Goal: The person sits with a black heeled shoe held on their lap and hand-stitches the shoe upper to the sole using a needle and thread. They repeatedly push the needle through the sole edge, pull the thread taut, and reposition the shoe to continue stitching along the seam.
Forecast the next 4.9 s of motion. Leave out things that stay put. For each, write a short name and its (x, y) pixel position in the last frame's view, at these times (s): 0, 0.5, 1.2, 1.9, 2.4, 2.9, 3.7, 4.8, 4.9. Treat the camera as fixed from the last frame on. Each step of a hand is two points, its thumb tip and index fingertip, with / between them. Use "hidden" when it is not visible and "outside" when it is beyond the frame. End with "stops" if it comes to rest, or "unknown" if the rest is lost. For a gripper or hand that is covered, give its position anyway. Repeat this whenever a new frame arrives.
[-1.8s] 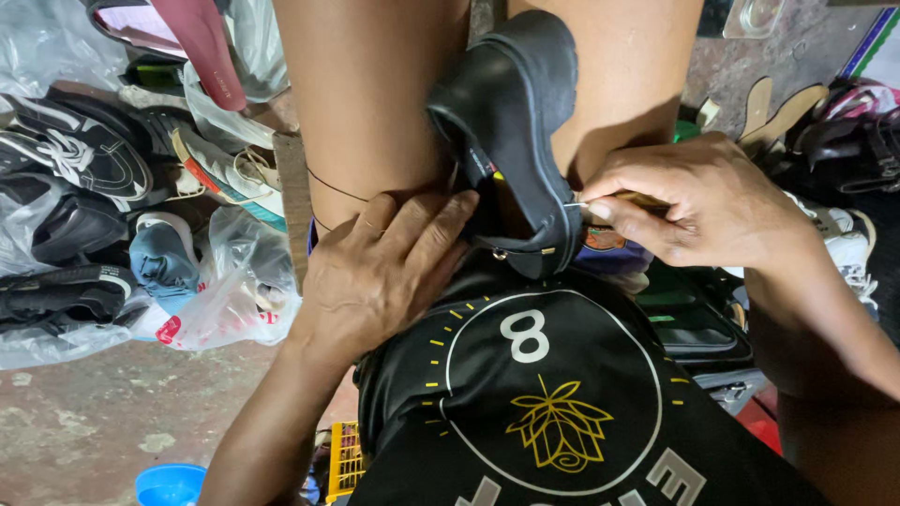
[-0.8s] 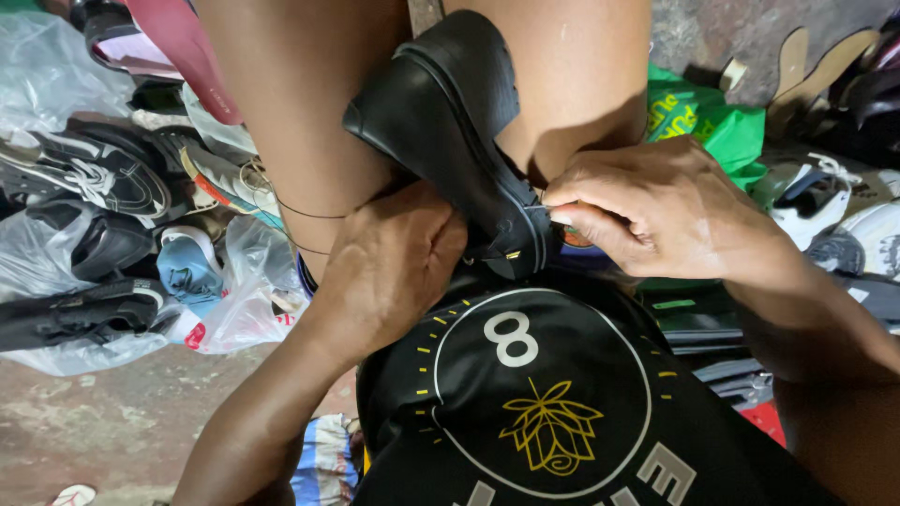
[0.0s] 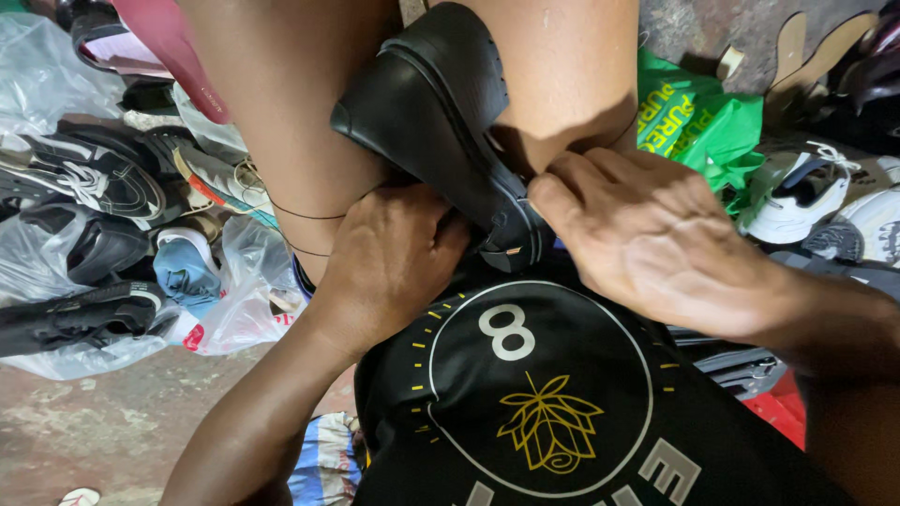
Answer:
black heeled shoe: (443, 132) (444, 128) (454, 104) (428, 126) (424, 118) (446, 130) (444, 128) (443, 124) (441, 117)
stitching needle with handle (awl): (532, 201) hidden hidden hidden hidden hidden (567, 201) (569, 193) (538, 202)
black thread: (316, 216) (551, 163) (350, 218) (339, 214) (581, 161) (565, 166) (310, 219) (617, 122) (613, 125)
left hand: (464, 214)/(457, 210) (466, 212)/(471, 186) (562, 206)/(563, 183) (572, 266)/(556, 130) (592, 275)/(545, 107) (413, 223)/(395, 194) (424, 232)/(433, 192) (459, 219)/(455, 190) (462, 222)/(455, 191)
right hand: (569, 210)/(560, 193) (611, 173)/(662, 145) (572, 263)/(586, 190) (550, 224)/(547, 219) (758, 105)/(766, 73) (642, 201)/(636, 138) (526, 244)/(540, 156) (525, 195)/(540, 199) (487, 201)/(514, 206)

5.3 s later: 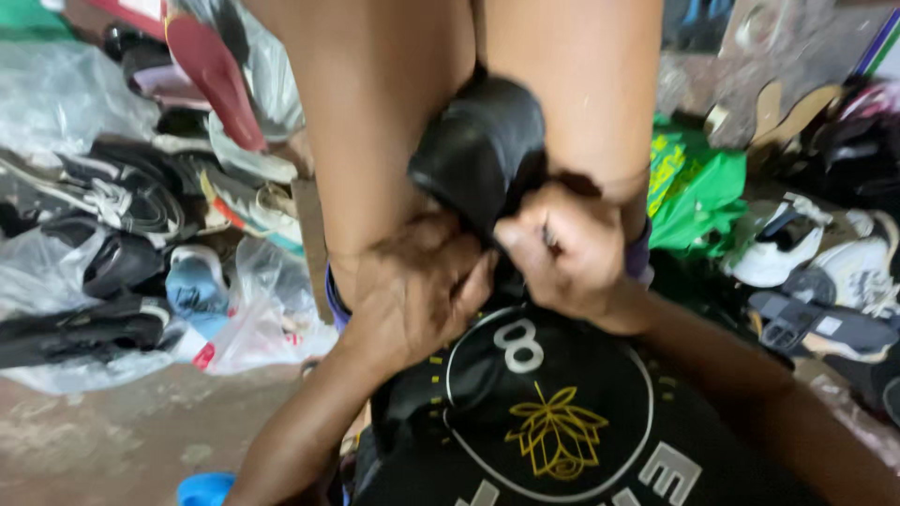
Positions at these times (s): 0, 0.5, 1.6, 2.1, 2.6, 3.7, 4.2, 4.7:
black heeled shoe: (481, 157) (490, 188) (483, 221) (493, 209) (489, 193) (499, 199) (493, 188) (486, 187)
stitching needle with handle (awl): (548, 242) (740, 163) (562, 284) (569, 269) (554, 250) (598, 233) (582, 237) (562, 244)
black thread: (610, 198) (593, 213) (351, 262) (351, 262) (351, 262) (345, 240) (337, 244) (355, 250)
left hand: (493, 260)/(482, 251) (505, 247)/(489, 241) (486, 281)/(494, 265) (506, 258)/(485, 252) (509, 254)/(478, 248) (413, 280)/(434, 254) (414, 248)/(429, 261) (495, 260)/(494, 246)
right hand: (501, 218)/(524, 234) (736, 181)/(700, 175) (593, 304)/(557, 281) (596, 290)/(567, 258) (601, 256)/(564, 245) (581, 247)/(563, 230) (576, 246)/(567, 230) (571, 257)/(568, 236)

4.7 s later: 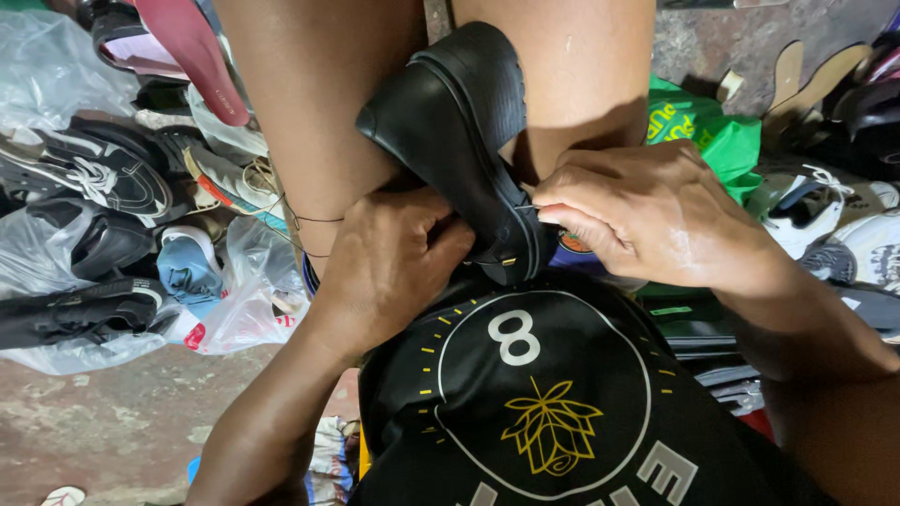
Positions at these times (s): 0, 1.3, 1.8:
black heeled shoe: (457, 143) (456, 130) (481, 116)
stitching needle with handle (awl): (546, 208) hidden (588, 223)
black thread: (321, 219) (568, 179) (364, 222)
left hand: (469, 226)/(469, 211) (512, 233)/(492, 214) (557, 219)/(570, 197)
right hand: (556, 224)/(552, 199) (622, 200)/(691, 187) (567, 255)/(587, 194)

